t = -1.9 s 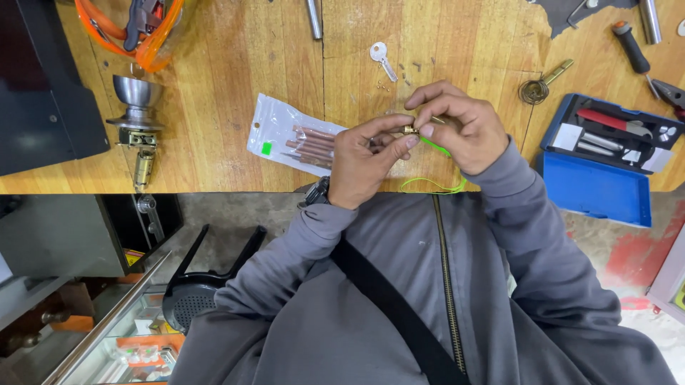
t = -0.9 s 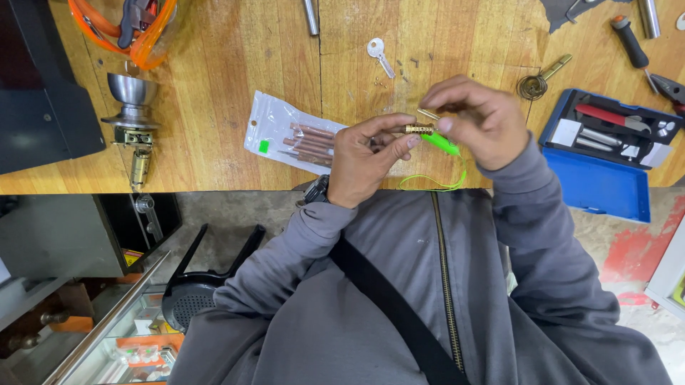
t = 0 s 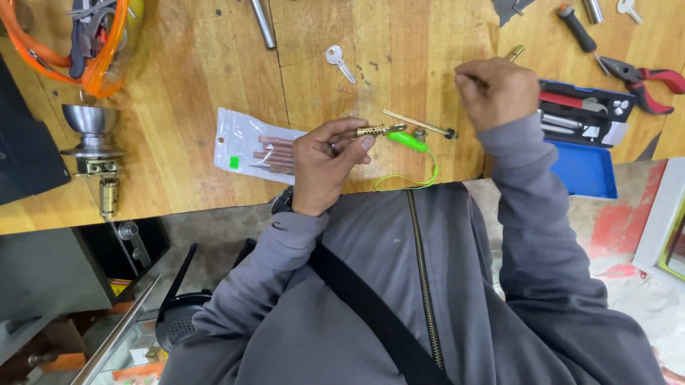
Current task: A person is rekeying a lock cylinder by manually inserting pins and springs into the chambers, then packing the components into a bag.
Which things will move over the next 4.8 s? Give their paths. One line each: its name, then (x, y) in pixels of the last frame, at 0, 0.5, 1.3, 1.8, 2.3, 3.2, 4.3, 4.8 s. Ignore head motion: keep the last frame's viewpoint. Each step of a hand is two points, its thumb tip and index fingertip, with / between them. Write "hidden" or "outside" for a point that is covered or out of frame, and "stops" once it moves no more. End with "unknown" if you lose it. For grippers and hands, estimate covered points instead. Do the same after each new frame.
brass lock cylinder plug: (370, 130) (371, 131) (374, 134) (374, 134) (380, 133) (387, 139) (377, 148) (372, 142)
silver key: (396, 128) (395, 128) hidden hidden (404, 130) (411, 134) (394, 140) (391, 137)
left hand: (371, 142)/(365, 123) (371, 142)/(365, 125) (378, 143)/(369, 124) (377, 143)/(370, 123) (379, 143)/(371, 123) (385, 149)/(385, 128) (372, 155)/(377, 141) (372, 149)/(371, 134)
right hand: (460, 77)/(457, 72) (440, 72)/(438, 72) (382, 129)/(378, 126) (383, 131)/(377, 127) (401, 133)/(401, 108) (414, 130)/(413, 124) (391, 146)/(390, 127) (386, 139)/(381, 126)

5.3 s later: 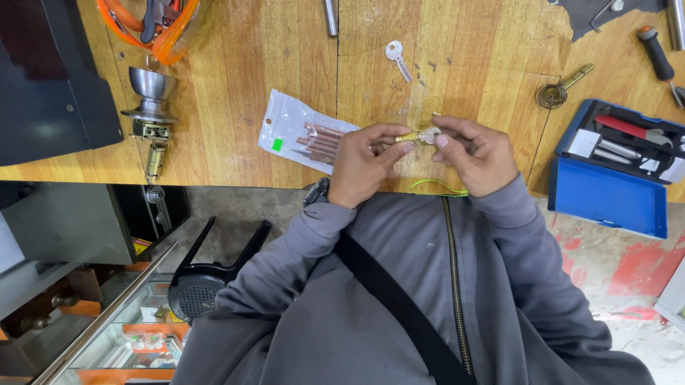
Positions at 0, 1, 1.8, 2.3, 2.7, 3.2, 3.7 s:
brass lock cylinder plug: (408, 137) (472, 156) (449, 165) (376, 175) hidden hidden hidden
silver key: (429, 135) (487, 156) (467, 156) (416, 149) (457, 82) (483, 55) (476, 73)
left hand: (411, 144)/(408, 127) (470, 158)/(483, 150) (443, 172)/(455, 163) (379, 180)/(380, 163) (251, 107)/(248, 107) (248, 78)/(258, 76) (269, 287)/(270, 289)
right hand: (437, 139)/(434, 122) (472, 164)/(478, 143) (461, 166)/(462, 145) (430, 150)/(424, 139) (472, 81)/(475, 75) (501, 60)/(497, 45) (476, 168)/(464, 159)

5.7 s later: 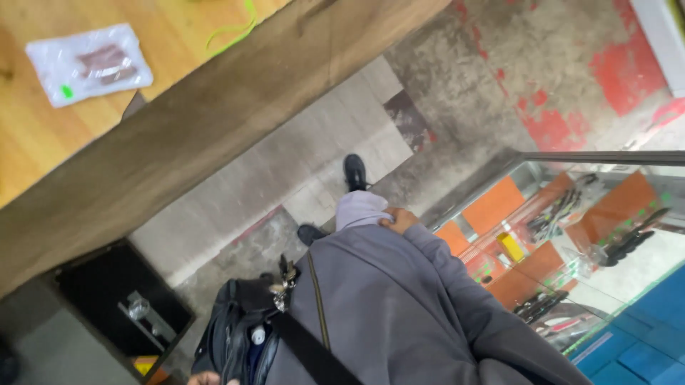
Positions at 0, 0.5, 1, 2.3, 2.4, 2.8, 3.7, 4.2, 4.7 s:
black leather sling bag: hidden outside (361, 131) outside outside outside outside outside outside
right hand: (379, 218)/(381, 211) (396, 185)/(395, 183) (402, 166)/(402, 161) (170, 76)/(153, 36) (159, 71)/(111, 30) outside (10, 198)/(4, 191) (29, 230)/(4, 221) (8, 199)/(31, 178)

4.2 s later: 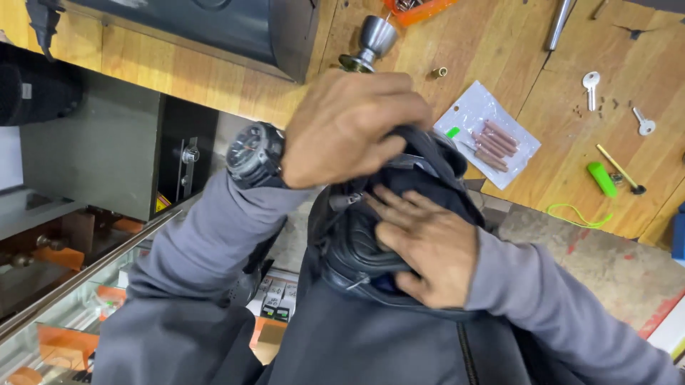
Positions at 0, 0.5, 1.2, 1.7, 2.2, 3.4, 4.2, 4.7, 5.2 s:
black leather sling bag: (385, 219) (391, 241) (378, 226) (370, 227) (391, 241) (393, 210) (396, 205) (396, 209) (397, 237)
left hand: (397, 131)/(420, 121) (419, 177)/(446, 169) (378, 133)/(398, 114) (376, 141)/(396, 122) (406, 155)/(452, 139) (413, 124)/(438, 103) (408, 97)/(463, 66) (395, 123)/(459, 101) (388, 144)/(445, 120)
right hand: (406, 275)/(388, 240) (388, 205)/(407, 194) (390, 225)/(391, 181) (387, 225)/(390, 187) (409, 233)/(410, 191) (395, 185)/(421, 148) (400, 141)/(415, 161) (404, 134)/(417, 141) (387, 192)/(394, 172)

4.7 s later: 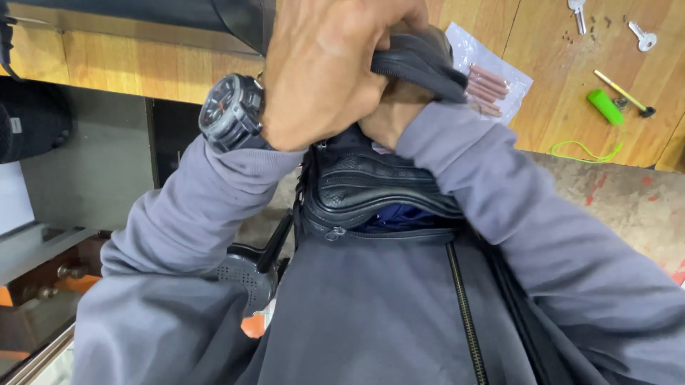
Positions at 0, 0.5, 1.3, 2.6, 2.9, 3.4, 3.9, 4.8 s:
small clear plastic pouch: hidden hidden hidden hidden (474, 180) (474, 182) (550, 101) (576, 109)
black leather sling bag: (380, 171) (388, 200) (389, 180) (391, 180) (396, 179) (391, 172) (388, 162) (388, 187)
left hand: (354, 74)/(413, 31) (353, 98)/(402, 55) (390, 72)/(448, 21) (367, 69)/(415, 36) (420, 109)/(419, 76) (448, 148)/(469, 156) (404, 118)/(409, 83) (389, 189)/(389, 179)
right hand: (377, 96)/(394, 101) (369, 157)/(376, 138) (378, 136)/(383, 103) (388, 154)/(384, 115) (474, 132)/(444, 117) (482, 187)/(468, 163) (575, 97)/(569, 103) (412, 46)/outside

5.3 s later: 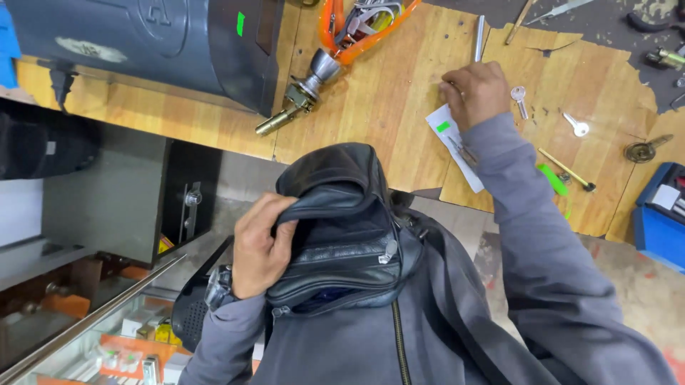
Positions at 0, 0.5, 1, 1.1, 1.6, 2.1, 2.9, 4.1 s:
brass lock cylinder plug: (419, 103) (452, 107) (433, 130) (428, 128) (366, 113) (356, 107) (367, 108) (366, 108)
left hand: (296, 214)/(300, 201) (335, 195)/(341, 153) (421, 116)/(430, 120) (418, 119)/(425, 119) (360, 108)/(366, 104) (347, 106)/(357, 89) (360, 109)/(365, 90) (363, 115)/(363, 100)
right hand: (443, 82)/(447, 80) (453, 113)/(469, 93) (435, 135)/(454, 115) (421, 134)/(440, 114) (478, 103)/(479, 97) (449, 63)/(449, 69) (398, 111)/(397, 105) (368, 107)/(371, 93)

